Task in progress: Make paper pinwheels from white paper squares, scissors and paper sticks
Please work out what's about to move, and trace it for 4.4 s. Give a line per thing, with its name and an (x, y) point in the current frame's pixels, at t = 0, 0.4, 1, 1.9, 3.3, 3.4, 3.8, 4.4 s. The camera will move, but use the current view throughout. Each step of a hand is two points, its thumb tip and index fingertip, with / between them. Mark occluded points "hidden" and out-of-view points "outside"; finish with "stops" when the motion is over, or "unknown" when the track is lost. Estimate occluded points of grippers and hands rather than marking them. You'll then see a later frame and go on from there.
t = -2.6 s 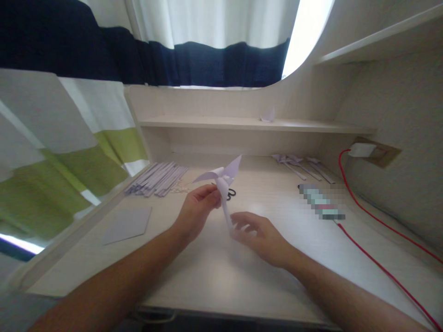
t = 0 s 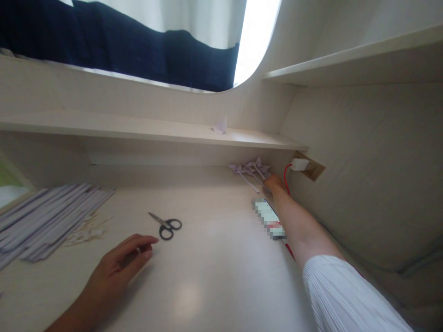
white paper square: outside outside outside outside outside outside outside (130, 293)
left hand: (153, 251)/(157, 245) (151, 248)/(155, 242) (100, 271)/(100, 255) outside outside outside outside outside

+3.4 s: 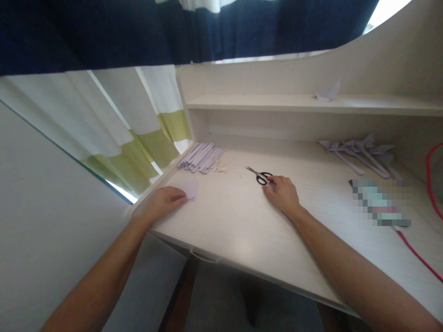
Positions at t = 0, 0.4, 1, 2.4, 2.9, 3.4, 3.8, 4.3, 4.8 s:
white paper square: (187, 188) (186, 188) (255, 196) (303, 130) (307, 136) (323, 124) (321, 130) (303, 132) (325, 119)
left hand: (186, 197)/(186, 198) (184, 191)/(185, 194) (256, 214)/(263, 211) (292, 106)/(287, 107) (295, 109)/(288, 108) (300, 117)/(297, 120) (306, 116)/(301, 127) (298, 112)/(298, 117) (304, 116)/(298, 126)
right hand: (267, 185)/(267, 180) (266, 185)/(267, 180) (261, 195)/(271, 206) (352, 121)/(382, 92) (340, 130)/(365, 105) (357, 115)/(370, 104) (346, 124)/(353, 96) (340, 132)/(325, 110) (352, 119)/(370, 77)

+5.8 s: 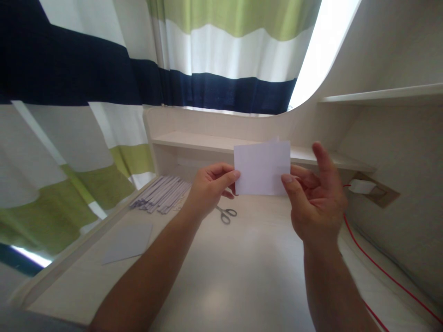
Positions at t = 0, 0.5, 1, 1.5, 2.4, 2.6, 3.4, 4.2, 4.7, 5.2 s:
white paper square: (262, 169) (264, 179) (253, 175) (251, 173) (252, 175) (253, 173) (264, 201) (264, 200) (265, 198) (273, 190)
left hand: (242, 173)/(239, 179) (246, 179)/(243, 184) (244, 171)/(244, 176) (243, 171)/(243, 174) (243, 173)/(246, 177) (242, 172)/(245, 178) (258, 198)/(258, 203) (257, 196)/(257, 200) (257, 195)/(256, 198) (258, 197)/(259, 196)
right hand: (283, 178)/(315, 143) (286, 175)/(293, 169) (261, 191)/(255, 185) (256, 193)/(249, 187) (256, 195)/(249, 189) (257, 193)/(249, 188) (262, 188)/(259, 182) (267, 184)/(263, 185) (270, 182)/(267, 182) (284, 174)/(282, 175)

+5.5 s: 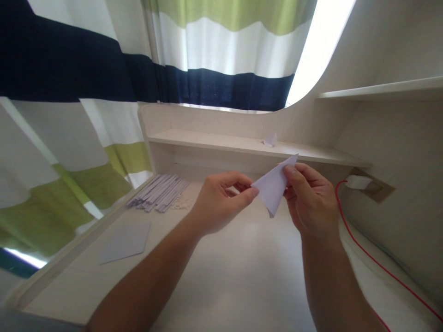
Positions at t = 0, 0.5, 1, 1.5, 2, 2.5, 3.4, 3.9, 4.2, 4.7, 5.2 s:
white paper square: (273, 185) (277, 189) (276, 189) (277, 190) (278, 190) (278, 190) (273, 198) (264, 186) (259, 175) (253, 168) (246, 162)
left hand: (260, 190)/(259, 191) (271, 202)/(263, 190) (267, 193)/(265, 194) (270, 198)/(268, 196) (270, 197)/(269, 200) (268, 196)/(269, 198) (258, 196)/(261, 204) (253, 184)/(248, 197) (248, 178)/(242, 192) (243, 171)/(238, 185) (236, 165)/(233, 178)
right hand: (284, 167)/(278, 167) (280, 166)/(277, 184) (279, 166)/(275, 184) (281, 167)/(279, 187) (283, 168)/(279, 190) (281, 169)/(278, 192) (296, 168)/(284, 173) (266, 180)/(263, 193) (249, 198)/(249, 205) (253, 191)/(250, 200) (255, 189)/(253, 197)

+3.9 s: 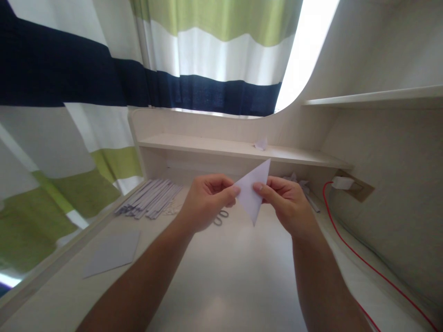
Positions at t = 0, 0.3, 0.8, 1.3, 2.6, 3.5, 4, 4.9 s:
white paper square: (253, 190) (248, 179) (242, 172) (235, 166) (235, 166) (236, 167) (242, 173) (248, 177)
left hand: (242, 188)/(238, 201) (237, 182)/(232, 196) (232, 175)/(227, 189) (226, 170)/(223, 182) (224, 169)/(222, 182) (225, 169)/(223, 182) (232, 174)/(228, 188) (238, 178)/(232, 194)
right hand: (254, 184)/(252, 196) (238, 202)/(239, 208) (242, 195)/(240, 204) (245, 193)/(243, 201) (243, 194)/(240, 203) (245, 196)/(240, 204) (246, 192)/(243, 204) (252, 186)/(246, 191)

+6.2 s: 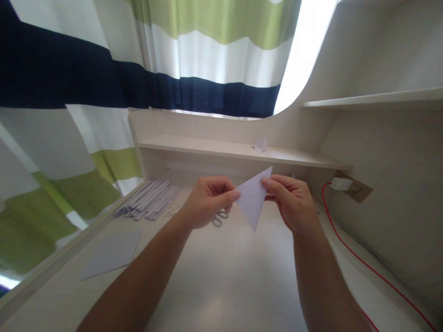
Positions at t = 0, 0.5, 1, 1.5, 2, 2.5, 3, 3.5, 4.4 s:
white paper square: (253, 196) (250, 201) (247, 201) (249, 191) (246, 193) (248, 189) (247, 183) (236, 189) (248, 180)
left hand: (244, 194)/(236, 204) (242, 197)/(233, 207) (239, 196)/(230, 205) (240, 197)/(238, 189) (233, 191)/(232, 196) (241, 182)/(238, 190) (240, 180)/(236, 198) (235, 176)/(235, 190) (238, 180)/(242, 186)
right hand: (262, 180)/(258, 184) (265, 178)/(263, 182) (263, 179)/(260, 184) (269, 172)/(265, 182) (247, 190)/(246, 188) (253, 181)/(250, 176) (252, 185)/(250, 175) (235, 206)/(231, 173) (252, 186)/(250, 168)

